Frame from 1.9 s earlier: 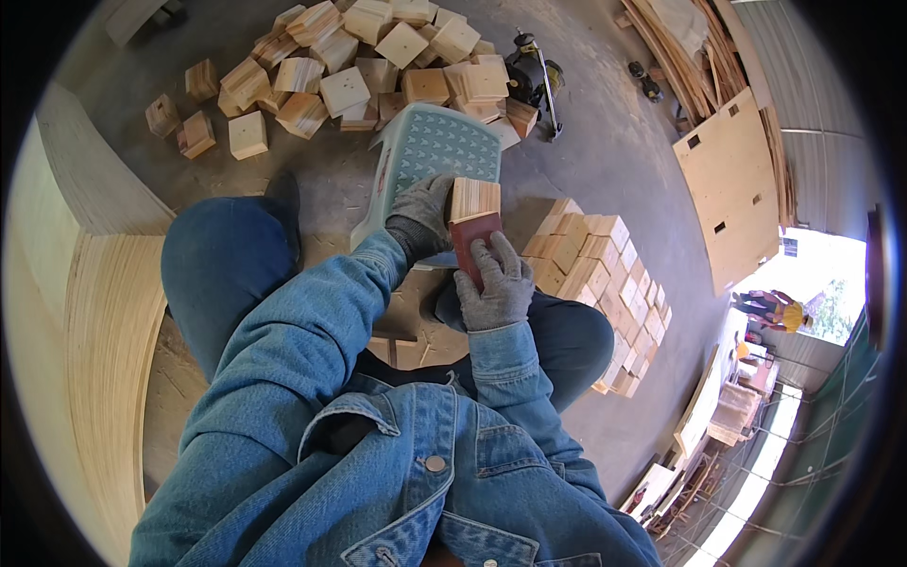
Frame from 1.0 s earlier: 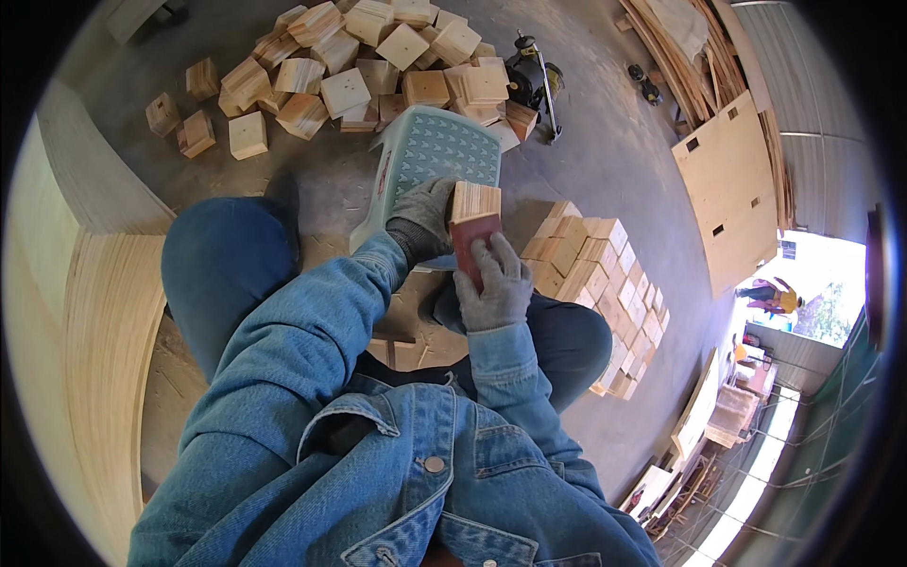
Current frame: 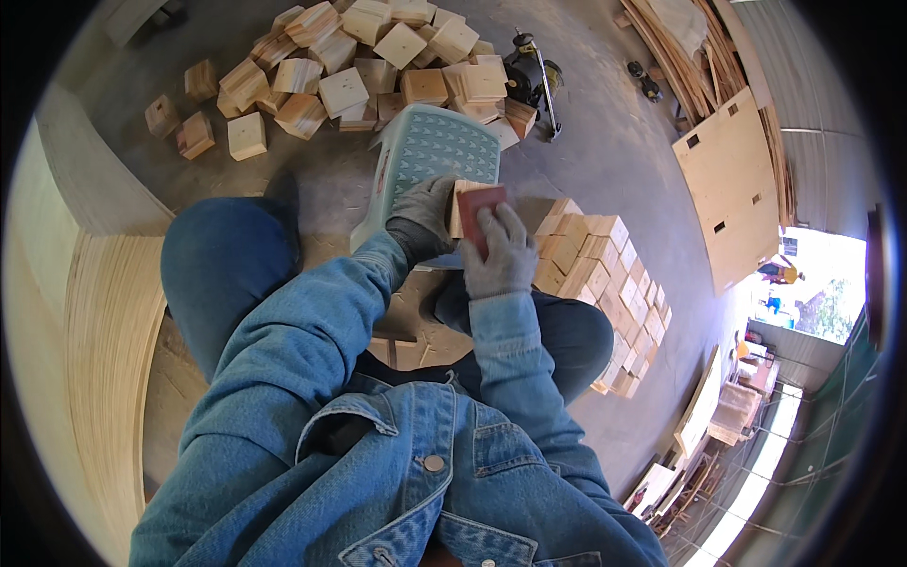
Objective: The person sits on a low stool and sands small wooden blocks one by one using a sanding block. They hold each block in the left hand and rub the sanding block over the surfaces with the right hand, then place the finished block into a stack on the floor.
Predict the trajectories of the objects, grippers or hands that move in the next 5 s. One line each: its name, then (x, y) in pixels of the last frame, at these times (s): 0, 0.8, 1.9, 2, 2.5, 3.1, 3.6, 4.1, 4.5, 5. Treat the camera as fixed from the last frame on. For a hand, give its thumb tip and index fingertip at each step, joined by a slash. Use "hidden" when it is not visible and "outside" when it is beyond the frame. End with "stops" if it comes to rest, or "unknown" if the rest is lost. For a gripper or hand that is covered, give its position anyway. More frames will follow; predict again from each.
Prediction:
small pale wooden block: (472, 206) (472, 210) (447, 219) (439, 215) (451, 196) (444, 199) (456, 201) stops
reddish-brown sanding block: (483, 218) (475, 272) (495, 256) (490, 253) (486, 259) (498, 260) (463, 237) (469, 166) (466, 245) (479, 163)
left hand: (464, 234)/(457, 181) (460, 236)/(453, 179) (448, 230)/(429, 186) (436, 220)/(417, 181) (447, 232)/(427, 157) (443, 234)/(431, 174) (450, 229)/(438, 179) stops
right hand: (466, 247)/(482, 213) (463, 306)/(484, 272) (480, 278)/(501, 256) (476, 275)/(497, 253) (472, 278)/(493, 255) (479, 281)/(505, 257) (450, 276)/(462, 242) (451, 197)/(466, 164) (451, 281)/(463, 248) (465, 189)/(480, 158)

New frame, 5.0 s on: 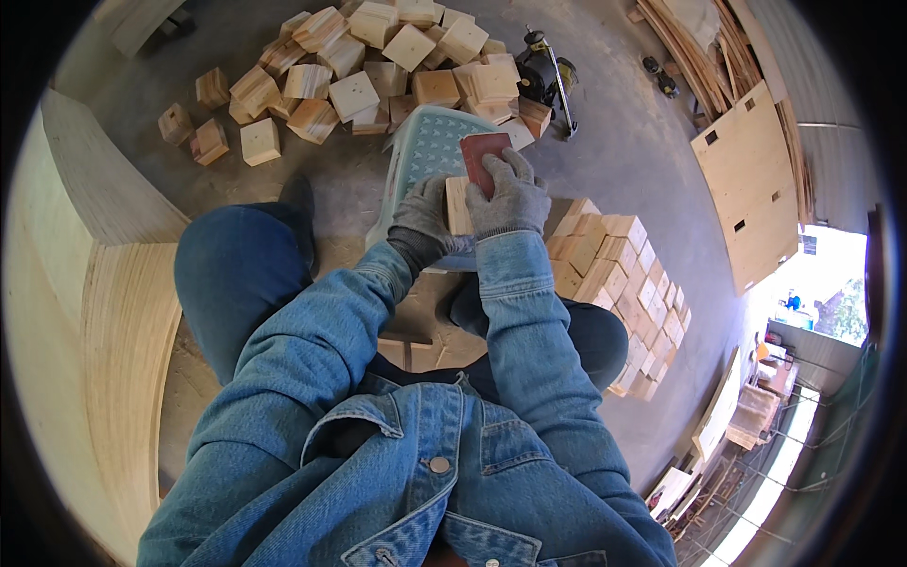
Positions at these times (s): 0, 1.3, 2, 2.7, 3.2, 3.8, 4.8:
reddish-brown sanding block: (488, 164) (499, 208) (503, 168) (495, 237) (508, 173) (490, 221) (479, 210)
right hand: (474, 191)/(488, 160) (483, 238)/(500, 203) (488, 192)/(503, 163) (478, 268)/(494, 235) (491, 201)/(508, 167) (476, 251)/(490, 219) (467, 243)/(478, 209)

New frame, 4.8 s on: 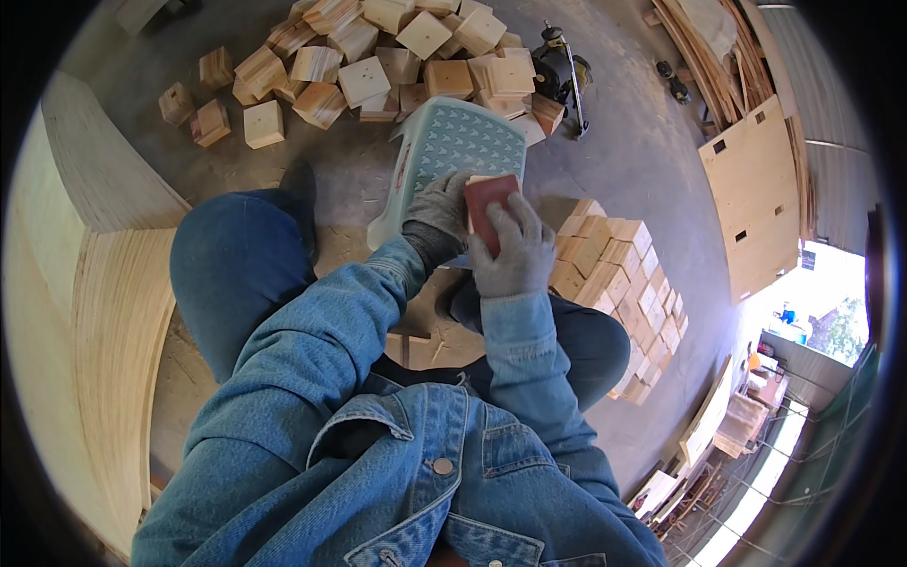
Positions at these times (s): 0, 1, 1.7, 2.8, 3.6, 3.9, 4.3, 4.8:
reddish-brown sanding block: (495, 210) (491, 212) (497, 244) (507, 246) (514, 205) (500, 249) (526, 181) (512, 226)
right hand: (479, 243)/(494, 208) (475, 244)/(489, 213) (479, 277)/(495, 245) (488, 275)/(507, 245) (495, 234)/(514, 203) (484, 280)/(500, 249) (508, 207)/(525, 177) (492, 257)/(510, 224)

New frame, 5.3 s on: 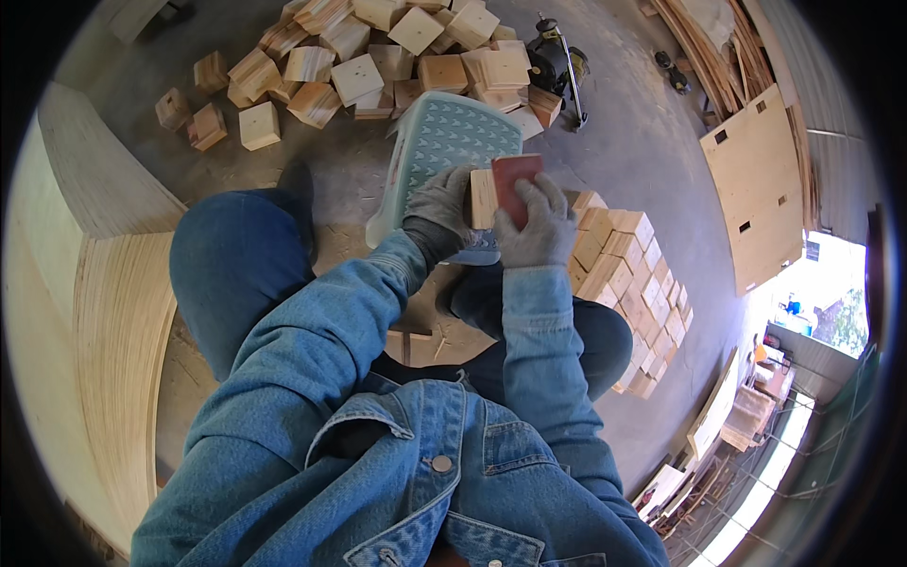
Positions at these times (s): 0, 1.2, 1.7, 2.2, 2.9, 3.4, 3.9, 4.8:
reddish-brown sanding block: (517, 187) (511, 162) (495, 242) (509, 169) (495, 229) (511, 166) (494, 231) (508, 194)
right hand: (503, 216)/(519, 184) (492, 191)/(510, 160) (479, 273)/(496, 241) (492, 197)/(509, 166) (481, 261)/(496, 229) (495, 194)/(514, 162) (478, 263)/(494, 231) (488, 223)/(508, 189)

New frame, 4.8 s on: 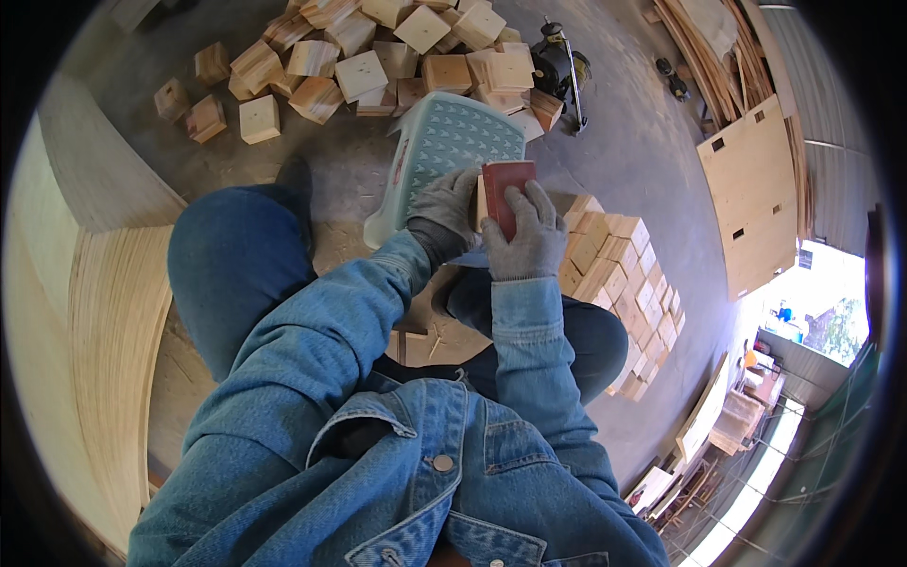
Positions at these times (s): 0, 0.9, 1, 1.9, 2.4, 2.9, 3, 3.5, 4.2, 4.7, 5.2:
small pale wooden block: (496, 198) (497, 202) (496, 202) (500, 202) (506, 199) (500, 203) (502, 204) (504, 199) (482, 196) (456, 190) (446, 174)
reddish-brown sanding block: (510, 197) (522, 177) (522, 179) (531, 170) (502, 236) (534, 169) (536, 171) (513, 242) (528, 192) (504, 237) (517, 233)
left hand: (486, 223)/(479, 174) (484, 223)/(477, 172) (483, 222)/(478, 172) (486, 224)/(477, 171) (486, 218)/(481, 176) (487, 227)/(477, 170) (489, 228)/(479, 170) (485, 223)/(479, 173) (472, 220)/(475, 175) (455, 226)/(456, 175) (414, 221)/(406, 198)
right hand: (490, 225)/(510, 192) (503, 204)/(526, 173) (502, 208)/(524, 177) (511, 197)/(532, 169) (482, 269)/(500, 236) (515, 196)/(537, 166) (517, 196)/(539, 167) (495, 271)/(515, 239) (506, 218)/(534, 192) (481, 272)/(511, 240) (499, 264)/(525, 245)

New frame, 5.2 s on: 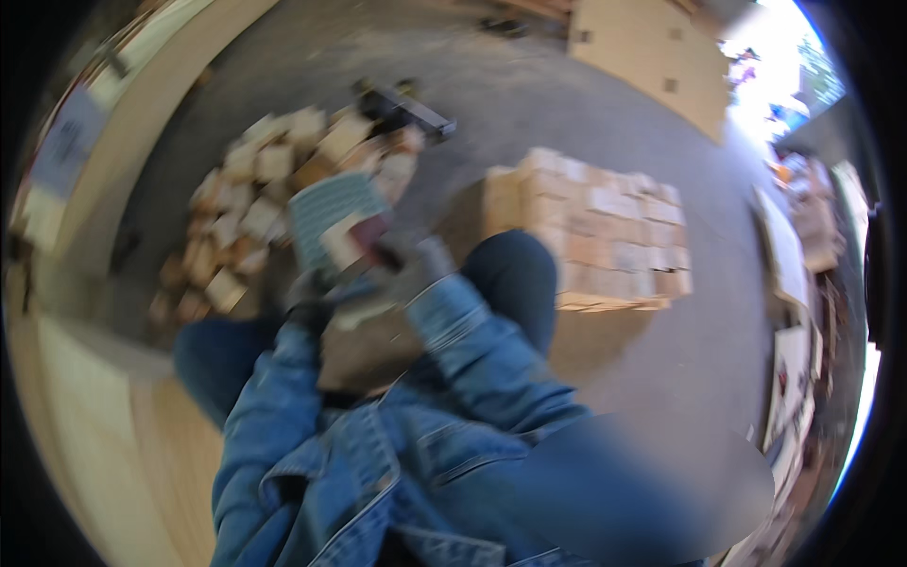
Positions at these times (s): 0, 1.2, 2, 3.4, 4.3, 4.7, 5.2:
small pale wooden block: (347, 242) (361, 247) (368, 266) (345, 261) (339, 274) (350, 278) (325, 270)
reddish-brown sanding block: (374, 240) (448, 207) (444, 218) (397, 244) (372, 249) (371, 255) (371, 247)
left hand: (348, 288)/(336, 277) (353, 264)/(322, 223) (366, 286)/(334, 248) (355, 290)/(311, 243) (356, 307)/(314, 262) (365, 309)/(339, 264) (338, 300)/(306, 258)
right hand: (382, 269)/(387, 243) (448, 202)/(453, 191) (442, 217)/(452, 203) (394, 265)/(408, 240) (377, 271)/(387, 244) (375, 247)/(386, 230) (343, 271)/(354, 247)

